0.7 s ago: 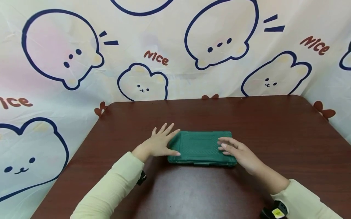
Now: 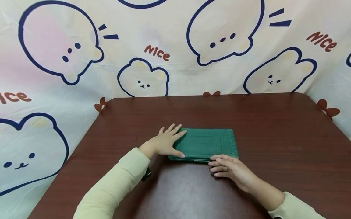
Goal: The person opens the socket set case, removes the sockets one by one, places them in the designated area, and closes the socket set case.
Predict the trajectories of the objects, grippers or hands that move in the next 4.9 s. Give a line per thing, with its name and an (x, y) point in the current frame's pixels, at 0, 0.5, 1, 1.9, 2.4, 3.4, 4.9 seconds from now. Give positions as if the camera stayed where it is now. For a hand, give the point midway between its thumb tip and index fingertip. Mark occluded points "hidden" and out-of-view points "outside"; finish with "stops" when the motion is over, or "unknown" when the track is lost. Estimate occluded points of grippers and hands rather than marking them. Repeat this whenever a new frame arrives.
right hand: (209, 159) (208, 162) (204, 161) (203, 154) (207, 156) (206, 163) (229, 139)

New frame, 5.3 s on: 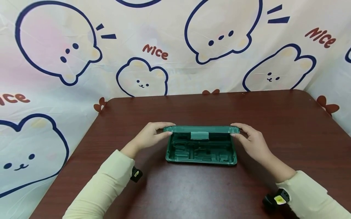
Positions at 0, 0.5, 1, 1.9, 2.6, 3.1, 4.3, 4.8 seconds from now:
left hand: (170, 130) (167, 122) (161, 146) (168, 147) stops
right hand: (228, 129) (227, 122) (227, 119) (226, 110) (220, 110) (218, 114) (216, 118) (216, 119)

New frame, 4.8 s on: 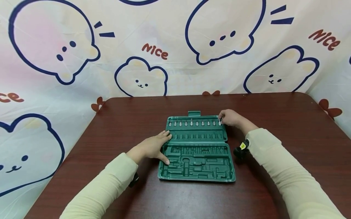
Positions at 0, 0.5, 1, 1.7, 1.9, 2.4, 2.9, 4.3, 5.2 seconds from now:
small silver bit socket: (220, 122) (220, 122) (221, 122) (226, 121) (229, 122) (236, 126) (241, 131) (239, 130) (239, 129)
right hand: (216, 121) (215, 120) (216, 120) (222, 117) (225, 118) (232, 122) (235, 127) (233, 126) (234, 123)

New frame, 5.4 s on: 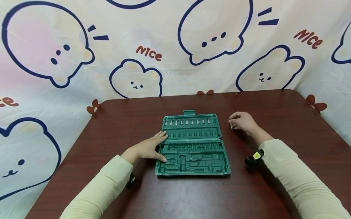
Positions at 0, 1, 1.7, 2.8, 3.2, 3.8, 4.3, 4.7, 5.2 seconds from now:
small silver bit socket: (209, 120) (209, 120) (208, 121) (209, 120) (209, 120) (212, 119) (223, 119) (233, 120) (237, 123)
right hand: (225, 120) (209, 118) (203, 117) (204, 117) (204, 118) (208, 115) (219, 115) (230, 115) (233, 119)

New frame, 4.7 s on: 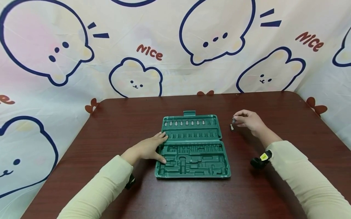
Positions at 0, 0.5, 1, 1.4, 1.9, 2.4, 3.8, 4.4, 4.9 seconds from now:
small silver bit socket: (234, 121) (238, 125) (238, 128) (237, 128) (237, 127) (237, 128) hidden hidden hidden
right hand: (230, 116) (234, 120) (233, 124) (232, 123) (231, 123) (232, 122) (215, 119) (202, 118) (198, 118)

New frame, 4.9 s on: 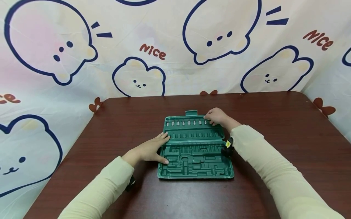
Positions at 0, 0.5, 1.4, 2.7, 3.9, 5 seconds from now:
small silver bit socket: (206, 122) (205, 121) (206, 121) (213, 118) (244, 122) (246, 128)
right hand: (200, 118) (202, 118) (201, 118) (209, 115) (241, 118) (240, 125)

